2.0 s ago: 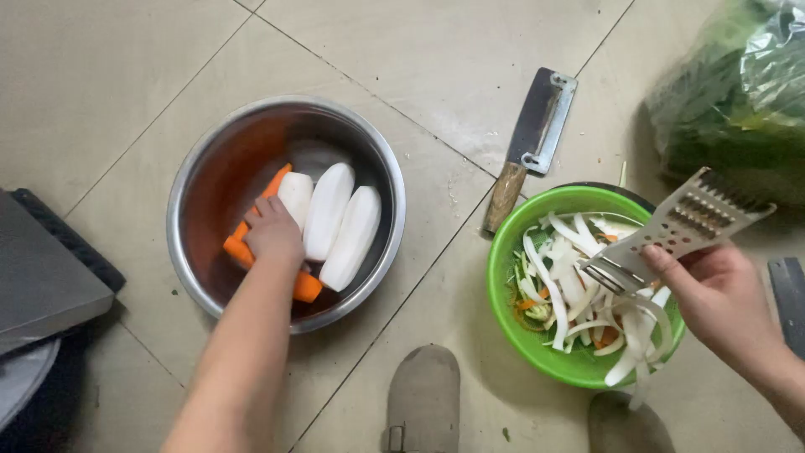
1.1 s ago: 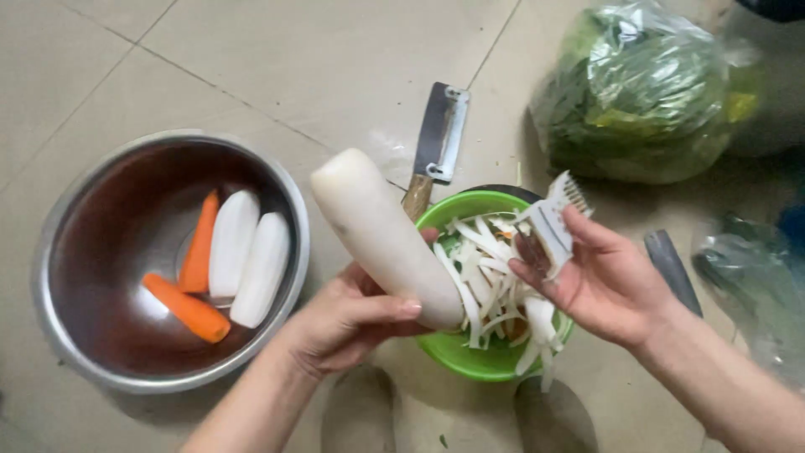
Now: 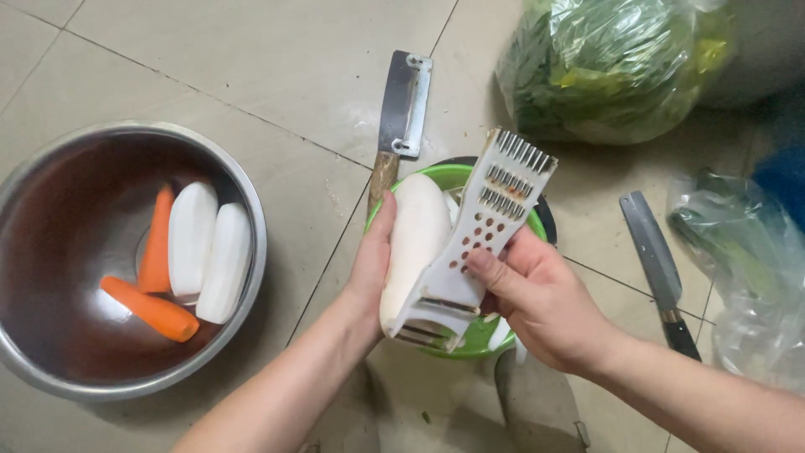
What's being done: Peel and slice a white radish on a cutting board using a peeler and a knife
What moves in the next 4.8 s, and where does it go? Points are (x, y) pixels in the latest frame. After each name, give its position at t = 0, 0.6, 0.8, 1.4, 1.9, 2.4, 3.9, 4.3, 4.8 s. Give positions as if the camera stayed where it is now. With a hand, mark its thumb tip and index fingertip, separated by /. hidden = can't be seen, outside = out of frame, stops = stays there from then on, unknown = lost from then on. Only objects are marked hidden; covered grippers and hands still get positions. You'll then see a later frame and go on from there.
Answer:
large white radish: (414, 252) (426, 315) (428, 327) (400, 271) (423, 323) (403, 268) (432, 320) (419, 275) (409, 273)
white peeler-grater: (475, 242) (532, 155) (566, 110) (447, 258) (522, 140) (448, 259) (484, 159) (526, 161) (535, 168)
left hand: (384, 196)/(442, 207) (422, 244)/(469, 269) (414, 256)/(466, 275) (392, 228)/(436, 235) (415, 266)/(453, 290) (385, 228)/(443, 235) (414, 264)/(465, 274) (379, 227)/(442, 228) (378, 224)/(426, 225)
right hand: (481, 261)/(458, 235) (531, 165)/(520, 163) (556, 126)/(558, 122) (452, 275)/(440, 258) (519, 150)/(516, 145) (454, 280)/(439, 260) (487, 157)/(478, 164) (512, 190)/(506, 175) (527, 196)/(517, 177)

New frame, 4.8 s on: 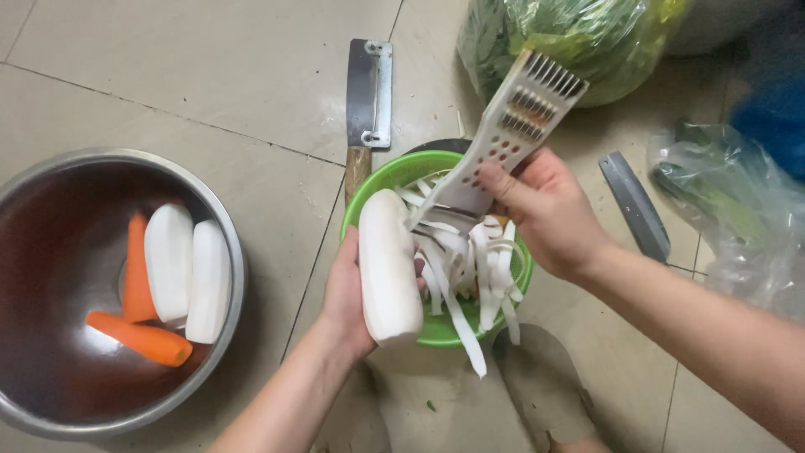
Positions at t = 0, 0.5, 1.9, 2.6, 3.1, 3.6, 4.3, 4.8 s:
large white radish: (389, 267) (382, 270) (413, 309) (377, 267) (408, 301) (422, 328) (422, 300) (400, 274)
white peeler-grater: (497, 145) (510, 183) (460, 114) (418, 241) (440, 155) (468, 111) (477, 134) (510, 138)
left hand: (350, 222)/(400, 216) (346, 228)/(408, 229) (378, 251)/(433, 259) (353, 223)/(398, 212) (374, 243)/(435, 250) (388, 278)/(451, 281) (389, 253)/(442, 265) (375, 236)/(415, 239)
right hand: (492, 175)/(481, 157) (485, 196)/(489, 184) (458, 128)/(458, 111) (424, 256)/(409, 232) (441, 152)/(429, 149) (465, 115)/(461, 108) (475, 140)/(466, 134) (501, 158)/(502, 142)

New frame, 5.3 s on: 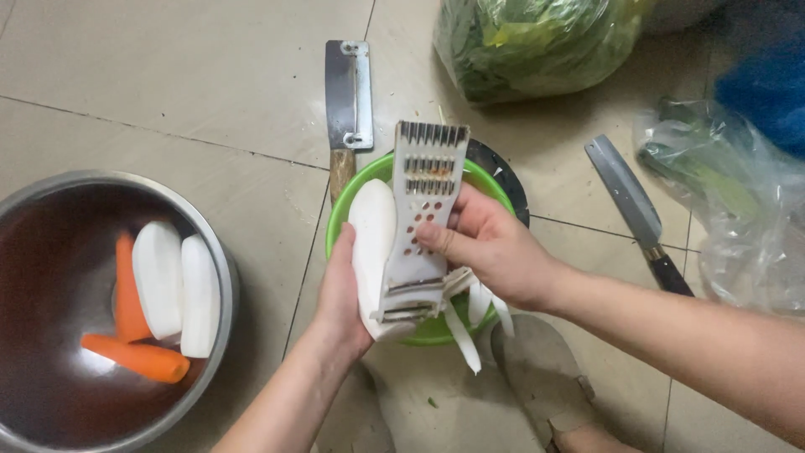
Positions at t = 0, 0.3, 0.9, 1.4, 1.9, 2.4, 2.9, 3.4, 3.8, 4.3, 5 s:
large white radish: (372, 255) (368, 256) (393, 281) (381, 267) (364, 260) (379, 278) (384, 288) (365, 263) (396, 300) (388, 270) (409, 304)
white peeler-grater: (421, 224) (411, 231) (412, 158) (477, 123) (400, 244) (411, 206) (467, 106) (402, 247) (424, 176) (470, 140) (455, 104)
left hand: (344, 229)/(385, 225) (347, 238)/(382, 236) (362, 229)/(413, 230) (349, 231)/(403, 235) (348, 214)/(400, 224) (352, 229)/(403, 235) (356, 256)/(405, 252) (345, 233)/(395, 224) (370, 237)/(425, 246) (356, 242)/(399, 234) (377, 268)/(416, 280)
right hand: (428, 235)/(412, 213) (419, 243)/(402, 220) (417, 153)/(406, 153) (472, 152)/(466, 136) (401, 235)/(399, 228) (408, 195)/(405, 191) (457, 127)/(456, 110) (409, 254)/(398, 233) (428, 174)/(413, 170) (465, 168)/(460, 153) (453, 119)/(454, 105)

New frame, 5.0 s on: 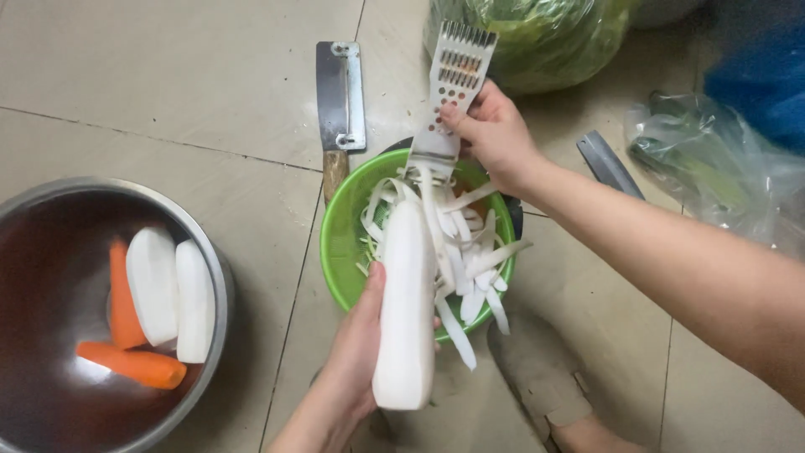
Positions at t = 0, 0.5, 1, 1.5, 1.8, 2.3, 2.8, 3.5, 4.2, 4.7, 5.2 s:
large white radish: (406, 302) (371, 245) (409, 293) (407, 305) (388, 279) (365, 253) (365, 240) (393, 312) (419, 337) (394, 322) (395, 326)
white peeler-grater: (449, 101) (418, 236) (435, 148) (477, 77) (478, 126) (422, 235) (408, 244) (462, 86) (469, 120) (535, 133) (506, 137)
left hand: (374, 267)/(414, 279) (346, 227)/(391, 225) (374, 256)/(428, 267) (377, 269)/(406, 269) (358, 253)/(393, 245) (342, 239)/(395, 228) (352, 240)/(402, 225) (366, 280)/(402, 282) (398, 315)/(403, 298) (409, 347)/(381, 277) (416, 371)/(396, 290)
right hand: (448, 116)/(449, 101) (425, 251)/(411, 229) (436, 148)/(426, 143) (462, 102)/(464, 77) (462, 156)/(464, 138) (418, 249)/(404, 224) (405, 239)/(390, 229) (448, 114)/(447, 83) (450, 145)/(447, 119) (495, 177)/(490, 153) (493, 149)/(490, 140)

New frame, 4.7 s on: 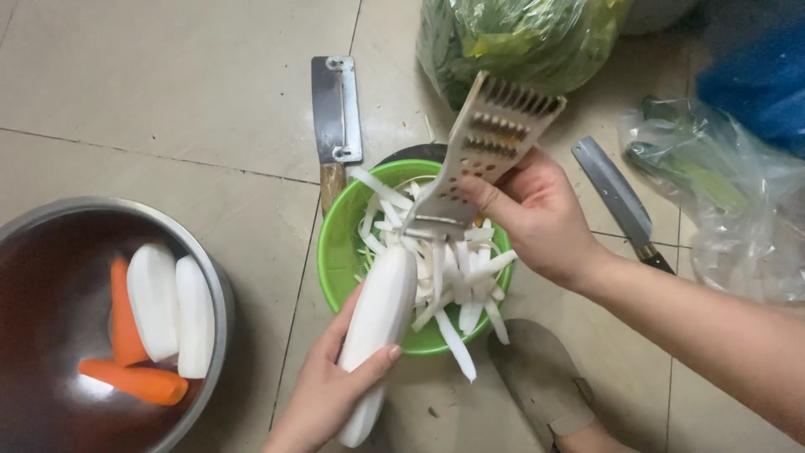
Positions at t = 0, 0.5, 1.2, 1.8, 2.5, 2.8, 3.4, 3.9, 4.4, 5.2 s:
large white radish: (379, 333) (379, 337) (363, 319) (286, 334) (281, 326) (299, 332) (276, 336) (104, 253) (233, 299) (373, 262)
white peeler-grater: (478, 157) (472, 153) (467, 196) (563, 219) (529, 225) stops
green plastic bowl: (414, 257) (414, 257) (414, 257) (414, 257) (414, 257) (414, 257) (414, 257) (230, 200) (191, 127) (191, 127)
left hand: (393, 358)/(366, 288) (400, 382)/(381, 301) (343, 354)/(332, 290) (314, 334)/(305, 325) (286, 325)/(296, 324) (298, 333)/(311, 322) (287, 315)/(284, 309) (136, 253)/(123, 254) (217, 281)/(239, 281) (374, 289)/(355, 255)
right hand: (470, 189)/(465, 166) (471, 160)/(469, 151) (471, 224)/(456, 208) (563, 216)/(567, 199) (442, 314)/(452, 265) (365, 189)/(366, 166) (492, 264)/(500, 228) (339, 186)/(344, 167) (415, 229)/(409, 218) (585, 327)/(584, 316)

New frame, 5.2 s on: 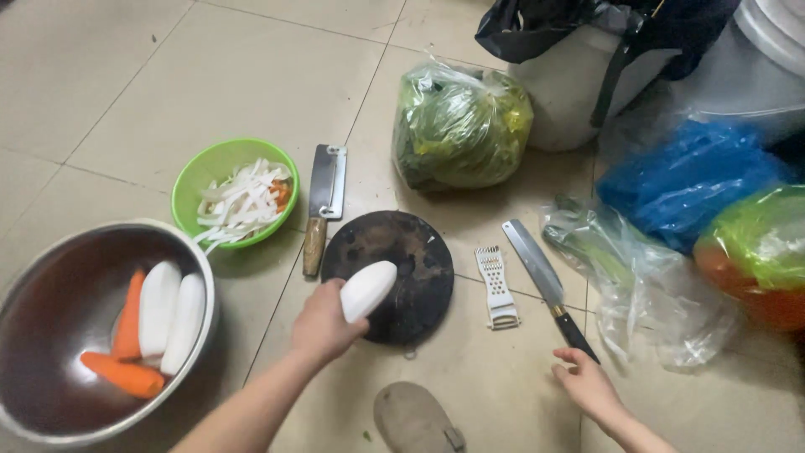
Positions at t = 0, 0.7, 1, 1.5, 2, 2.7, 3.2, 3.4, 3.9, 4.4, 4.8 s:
large white radish: (358, 297) (390, 292) (401, 291) (398, 291) (393, 282) (389, 281) (403, 290) (413, 281) (425, 282) stops
black-handled knife: (548, 289) (595, 321) (519, 325) (448, 286) (430, 281) (422, 286) (455, 268) (444, 275) (435, 283) (425, 285) (420, 280)
left hand: (358, 325)/(340, 289) (409, 319)/(360, 277) (425, 312)/(366, 275) (420, 314)/(362, 275) (386, 320)/(367, 264) (382, 326)/(361, 274) (430, 321)/(373, 293) (424, 307)/(386, 271) (417, 268)/(404, 242) (418, 261)/(405, 246) (418, 269)/(402, 241)
right hand: (558, 370)/(556, 358) (583, 353)/(597, 332) (502, 344)/(490, 318) (469, 326)/(470, 303) (456, 325)/(454, 303) (449, 327)/(451, 308) (466, 322)/(473, 286) (466, 324)/(465, 299) (465, 333)/(464, 299) (462, 336)/(463, 332) (456, 329)/(460, 315)

